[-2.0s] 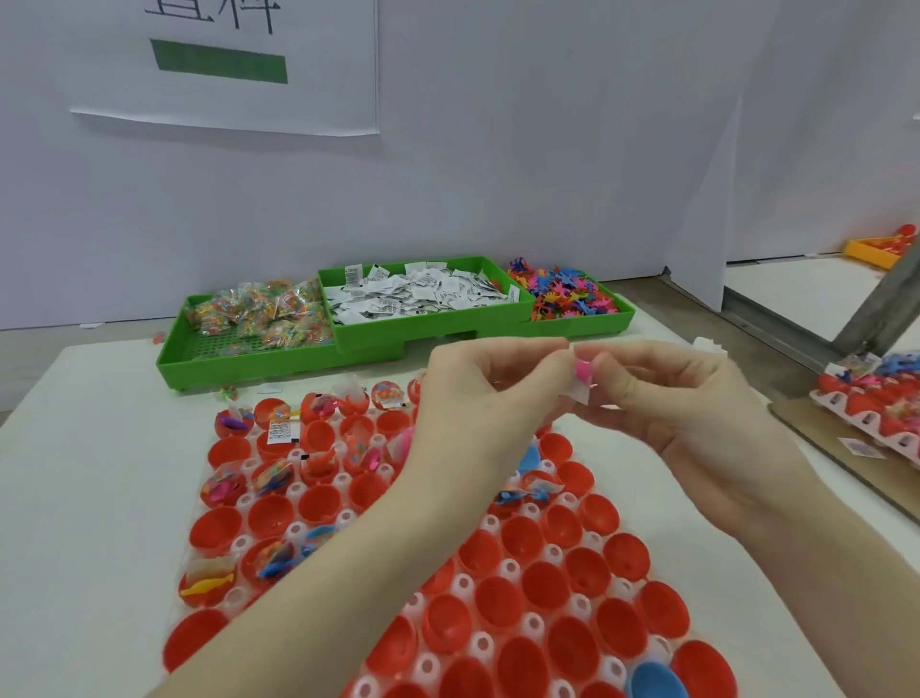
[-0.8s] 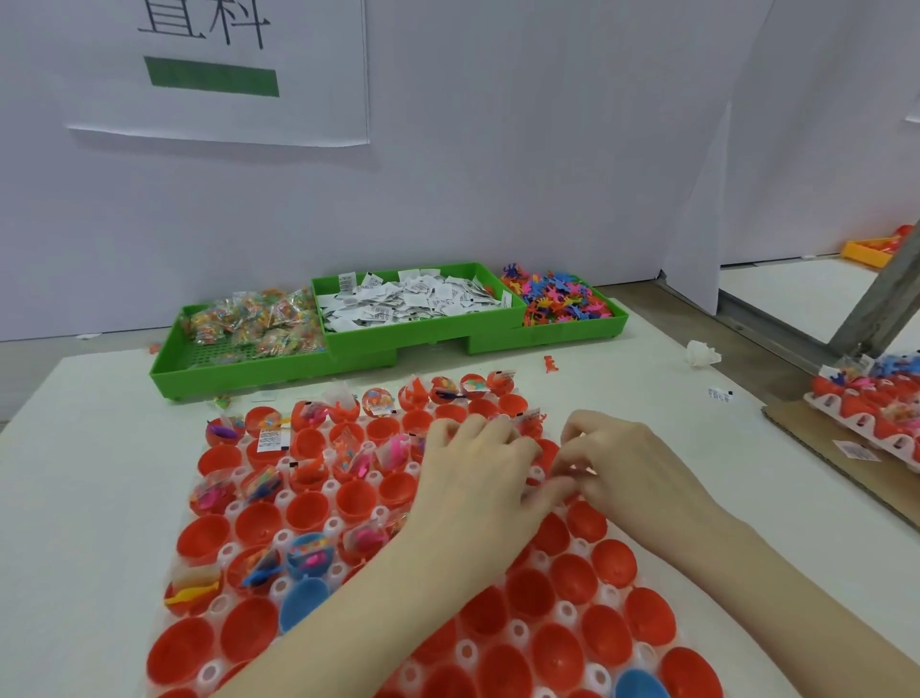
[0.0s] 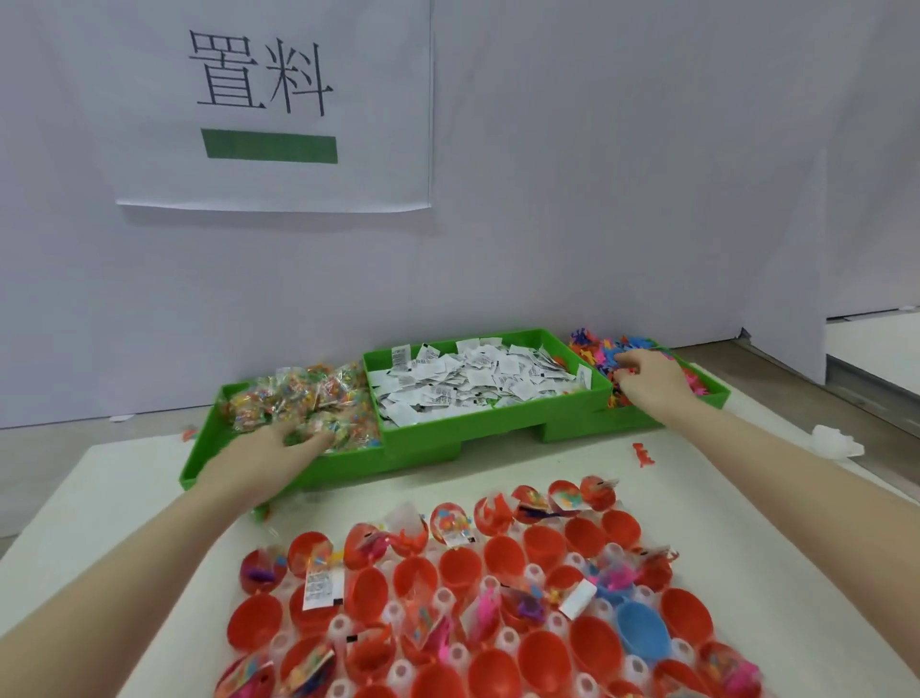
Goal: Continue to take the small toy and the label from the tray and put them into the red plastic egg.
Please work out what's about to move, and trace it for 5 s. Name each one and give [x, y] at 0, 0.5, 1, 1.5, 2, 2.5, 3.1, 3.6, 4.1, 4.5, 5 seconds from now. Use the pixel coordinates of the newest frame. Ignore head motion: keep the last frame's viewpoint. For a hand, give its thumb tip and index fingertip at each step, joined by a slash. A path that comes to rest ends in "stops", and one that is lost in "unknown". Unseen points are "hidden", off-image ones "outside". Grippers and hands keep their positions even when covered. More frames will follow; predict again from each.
clear candy packet: hidden hidden hidden [276, 417] [259, 478] [246, 486] [352, 554] outside hidden hidden hidden
small orange-red toy: hidden hidden hidden [587, 325] [566, 351] [546, 377] hidden hidden hidden hidden hidden
white paper label: hidden hidden hidden hidden hidden [511, 376] [431, 519] outside hidden hidden hidden
left hand: [336, 426]/[298, 421] [341, 420]/[331, 427] [281, 376]/[273, 405] [275, 373]/[278, 386] [280, 461]/[287, 444] [244, 495]/[262, 465] [361, 553]/[383, 506] unknown
right hand: [622, 376]/[613, 357] [603, 365]/[603, 362] [619, 352]/[621, 362] [591, 296]/[578, 332] [518, 379]/[533, 388] [522, 368]/[532, 371] [446, 514]/[410, 495] unknown

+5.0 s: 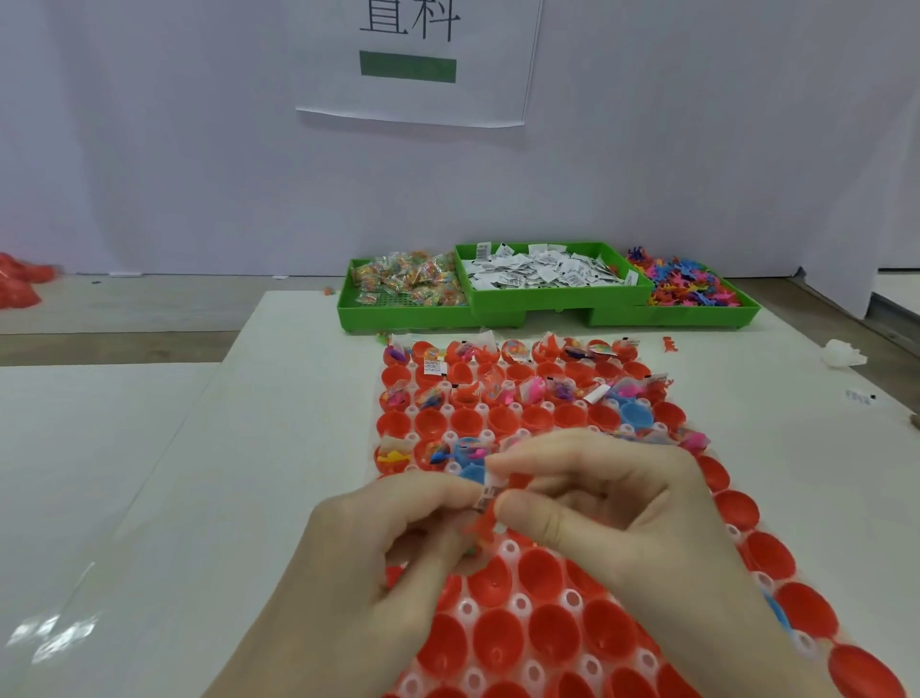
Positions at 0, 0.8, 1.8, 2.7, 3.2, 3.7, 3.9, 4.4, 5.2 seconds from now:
small orange-red toy: [486, 521] hidden [378, 535] [375, 541] hidden hidden hidden hidden hidden
white paper label: [492, 489] [398, 586] hidden hidden hidden hidden hidden hidden hidden
left hand: [470, 535]/[519, 517] [441, 637]/[429, 493] [407, 560]/[375, 515] [391, 555]/[387, 528] [394, 533]/[383, 518] [390, 308]/[397, 330] [421, 273]/[418, 285] [443, 296]/[419, 300] [422, 270]/[419, 278]
right hand: [492, 539]/[472, 472] [386, 617]/[388, 584] [382, 515]/[358, 521] [381, 527]/[364, 533] [396, 532]/[351, 521] [545, 359]/[544, 364] [635, 298]/[632, 305] [663, 298]/[680, 300] [663, 302]/[666, 293]

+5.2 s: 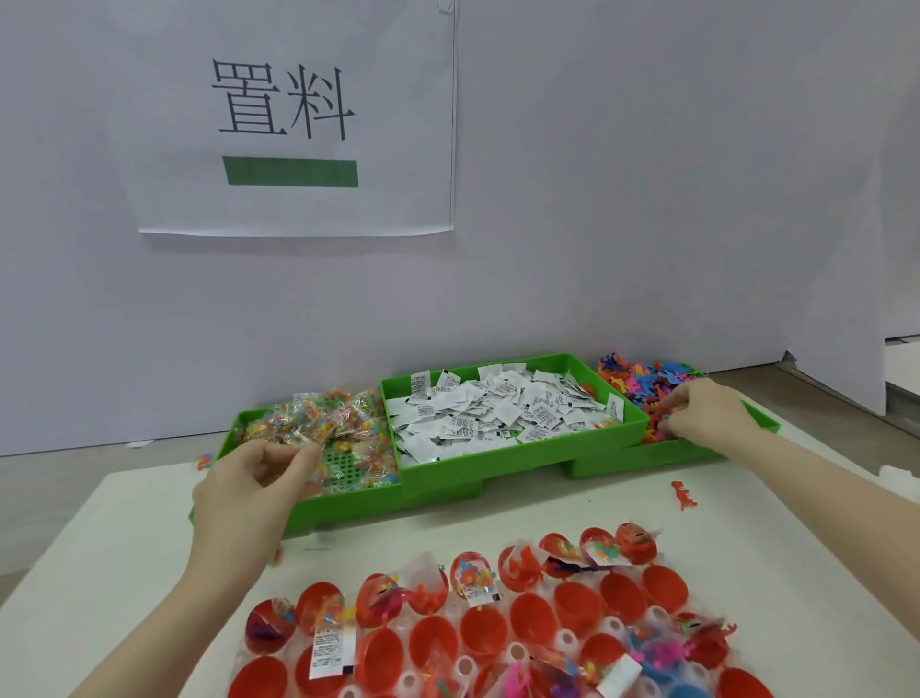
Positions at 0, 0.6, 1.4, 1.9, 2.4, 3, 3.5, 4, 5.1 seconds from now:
clear candy packet: [312, 475] [252, 499] [269, 501] [283, 500] [378, 509] hidden hidden hidden hidden
white paper label: hidden hidden [543, 388] [554, 379] [437, 447] hidden hidden hidden outside
left hand: [318, 440]/[313, 455] [245, 456]/[252, 461] [266, 463]/[270, 473] [281, 461]/[286, 475] [377, 501]/[407, 487] unknown
right hand: [655, 424]/[655, 408] [565, 377]/[552, 382] [554, 375]/[550, 367] [555, 358]/[554, 366] [444, 425]/[433, 429] outside unknown

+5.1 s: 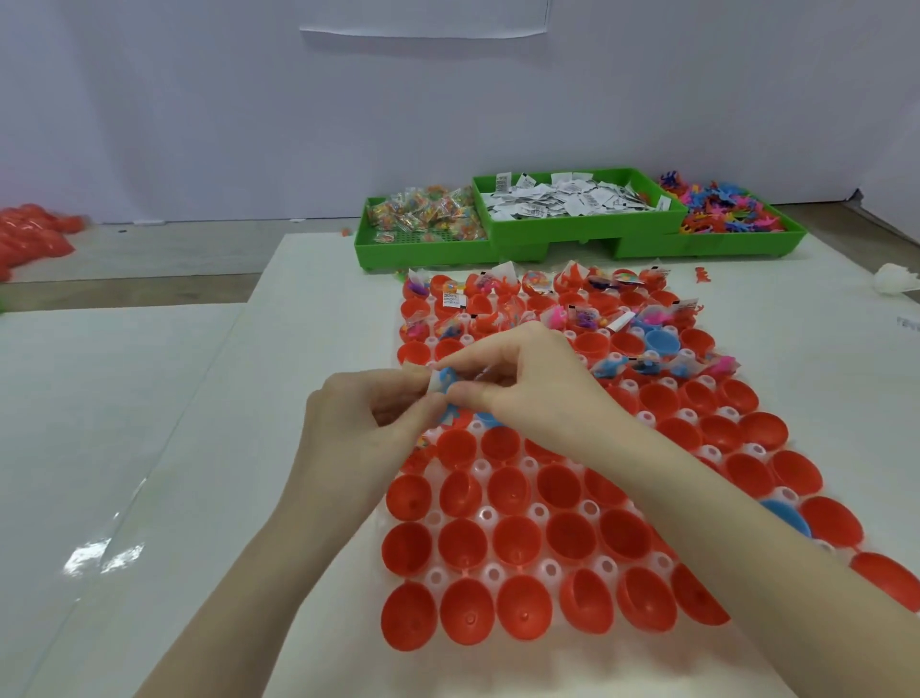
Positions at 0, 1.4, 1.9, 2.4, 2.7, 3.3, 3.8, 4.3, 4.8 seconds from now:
small blue toy: [448, 391] hidden [453, 458] hidden hidden hidden hidden hidden hidden
clear candy packet: hidden hidden hidden hidden hidden hidden [409, 221] [418, 224] [434, 230]
left hand: [457, 390]/[473, 382] [454, 512]/[445, 535] [477, 518]/[453, 526] [448, 294]/[428, 349] [437, 203]/[433, 207] [436, 241]/[427, 236] [412, 193]/[417, 200] [404, 177]/[414, 170] [436, 200]/[446, 184]

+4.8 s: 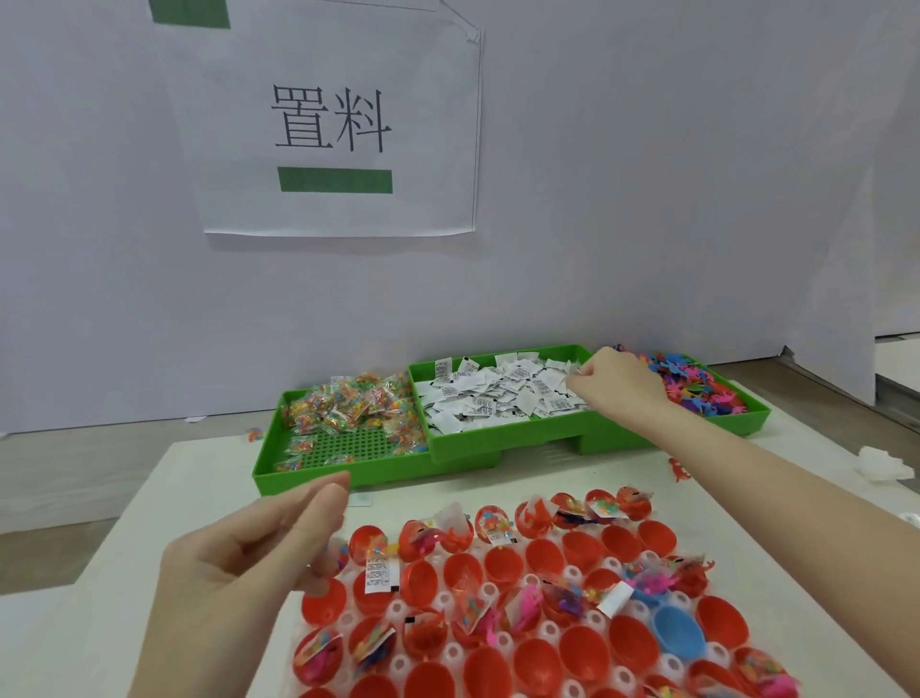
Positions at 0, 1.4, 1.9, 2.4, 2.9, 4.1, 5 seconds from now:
white paper label: [572, 377] outside hidden hidden hidden hidden hidden
left hand: [336, 497]/[349, 473] outside unknown

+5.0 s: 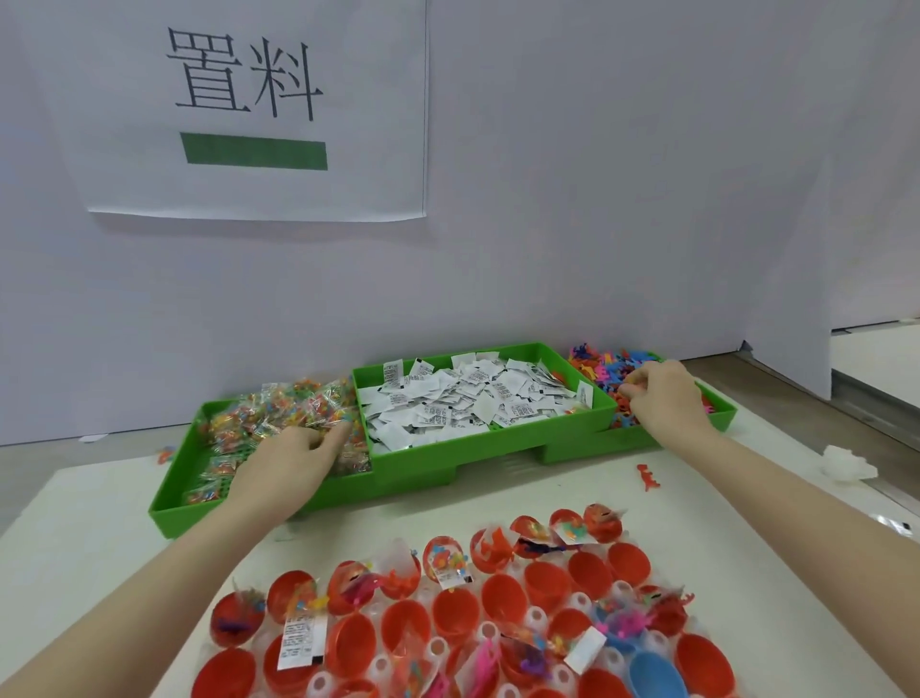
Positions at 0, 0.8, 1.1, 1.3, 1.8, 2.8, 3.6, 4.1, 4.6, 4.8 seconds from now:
clear candy packet: hidden [256, 465] [224, 540] [244, 601] hidden hidden hidden hidden hidden outside
white paper label: hidden hidden [468, 369] [465, 370] hidden hidden outside hidden hidden hidden
small yellow toy: hidden hidden hidden [517, 394] [550, 499] hidden outside outside outside outside
left hand: [349, 422]/[329, 473] [257, 434]/[249, 450] [213, 499]/[214, 502] [240, 533]/[218, 536] unknown
right hand: [625, 383]/[626, 384] [452, 423]/[490, 408] [470, 344]/[482, 373] [457, 344]/[464, 369] unknown

